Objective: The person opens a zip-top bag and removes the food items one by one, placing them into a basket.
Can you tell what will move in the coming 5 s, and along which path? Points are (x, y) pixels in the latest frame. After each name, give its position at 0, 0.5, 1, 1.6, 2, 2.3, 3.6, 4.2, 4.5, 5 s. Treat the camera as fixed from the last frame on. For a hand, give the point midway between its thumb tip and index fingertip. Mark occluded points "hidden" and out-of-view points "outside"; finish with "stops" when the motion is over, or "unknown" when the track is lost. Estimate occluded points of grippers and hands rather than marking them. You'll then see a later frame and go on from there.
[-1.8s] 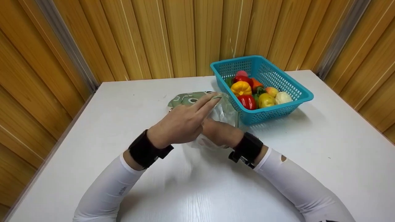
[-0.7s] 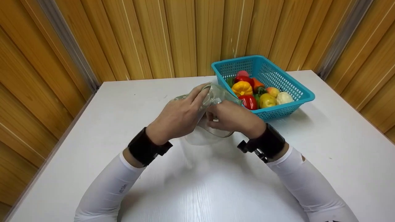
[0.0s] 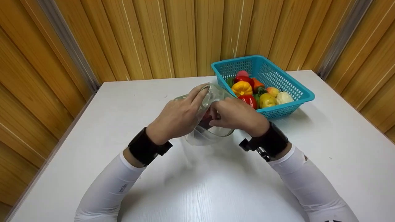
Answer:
dark purple eggplant: (207, 121) (203, 121) (203, 121) (209, 120) (216, 122) (215, 125) (210, 128) (210, 126) (215, 125) (230, 102)
left hand: (209, 102) (209, 101) (208, 100) (208, 101) (208, 102) (210, 110) (215, 125) (212, 123) (212, 119) (201, 109)
right hand: (215, 124) (213, 124) (209, 122) (220, 113) (228, 111) (227, 111) (214, 121) (215, 120) (220, 116) (245, 90)

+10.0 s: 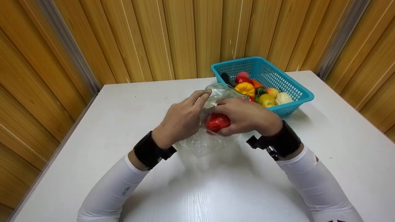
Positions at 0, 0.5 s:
red bell pepper: (217, 123) (223, 105)
right hand: (216, 127) (221, 110)

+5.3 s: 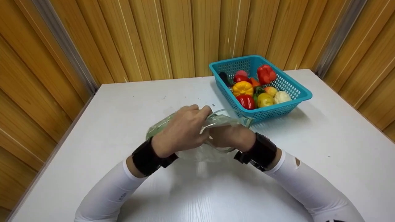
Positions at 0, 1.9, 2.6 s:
clear zip-top bag with green print: (202, 133) (206, 128) (200, 123)
left hand: (209, 125) (211, 124) (193, 114)

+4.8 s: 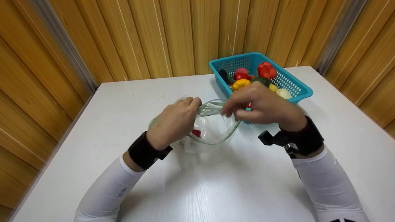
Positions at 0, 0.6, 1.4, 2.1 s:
clear zip-top bag with green print: hidden (207, 121) (212, 130) (202, 114)
red strawberry with green leaves: (196, 133) hidden hidden (206, 126)

